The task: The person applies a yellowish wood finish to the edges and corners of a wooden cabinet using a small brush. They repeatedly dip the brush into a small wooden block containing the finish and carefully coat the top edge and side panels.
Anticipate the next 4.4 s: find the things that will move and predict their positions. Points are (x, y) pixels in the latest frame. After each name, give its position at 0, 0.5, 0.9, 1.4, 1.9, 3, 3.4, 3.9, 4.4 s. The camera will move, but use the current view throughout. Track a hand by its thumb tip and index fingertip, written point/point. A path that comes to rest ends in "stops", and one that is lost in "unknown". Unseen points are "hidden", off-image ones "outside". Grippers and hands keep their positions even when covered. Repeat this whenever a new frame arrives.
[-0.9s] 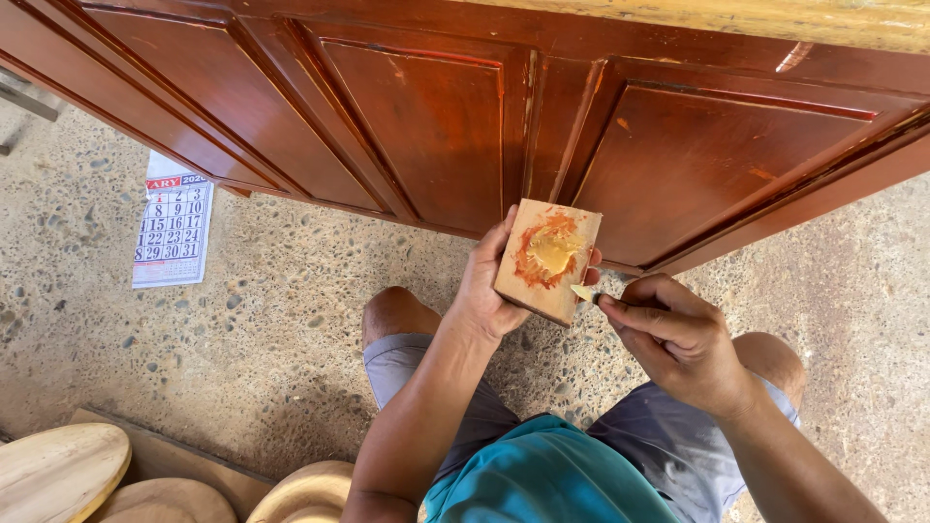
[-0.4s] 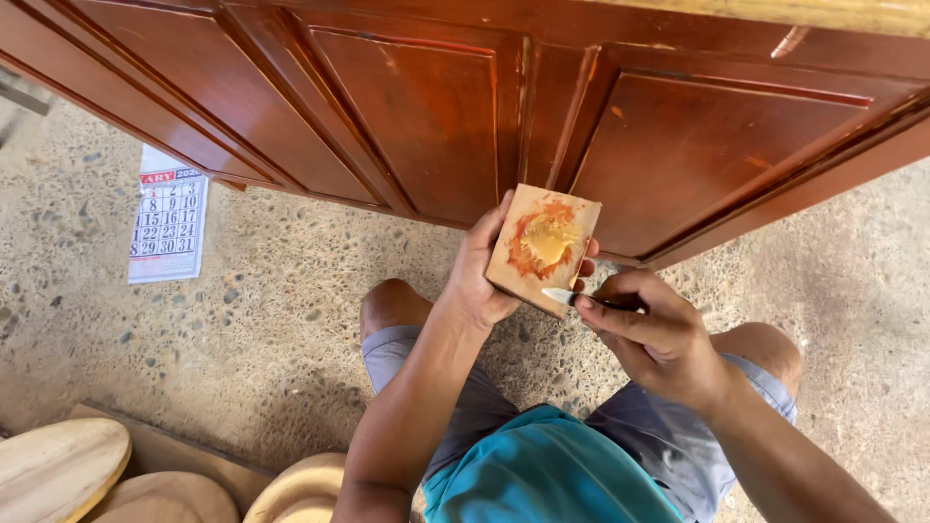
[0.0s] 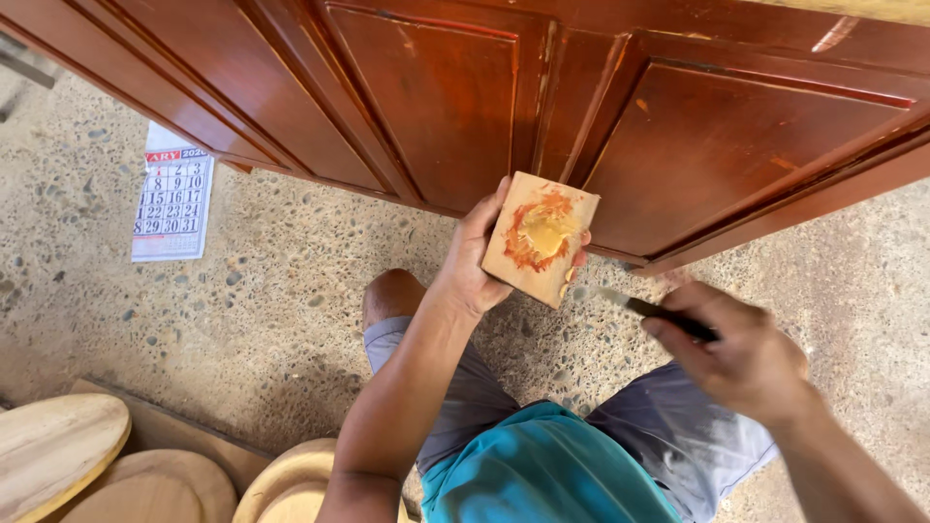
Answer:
small wooden block with yellow paste: (541, 238) (556, 232) (558, 232) (573, 232) (673, 211) (506, 174) stops
thin black-handled applicator blade: (666, 315) (656, 318) (690, 254) (757, 277) (813, 277) (831, 160) (830, 160) (865, 157) (810, 138)
left hand: (500, 178)/(569, 199) (517, 169)/(553, 189) (520, 175)/(562, 183) (515, 190)/(583, 182) (614, 157)/(649, 132) (518, 94)/(564, 142) stops
right hand: (645, 316)/(640, 279) (639, 322)/(631, 311) (663, 261)/(640, 242) (731, 278)/(735, 234) (775, 287)/(767, 259) (808, 128)/(860, 106) (822, 132)/(856, 109) (850, 127)/(905, 112) (795, 120)/(834, 100)

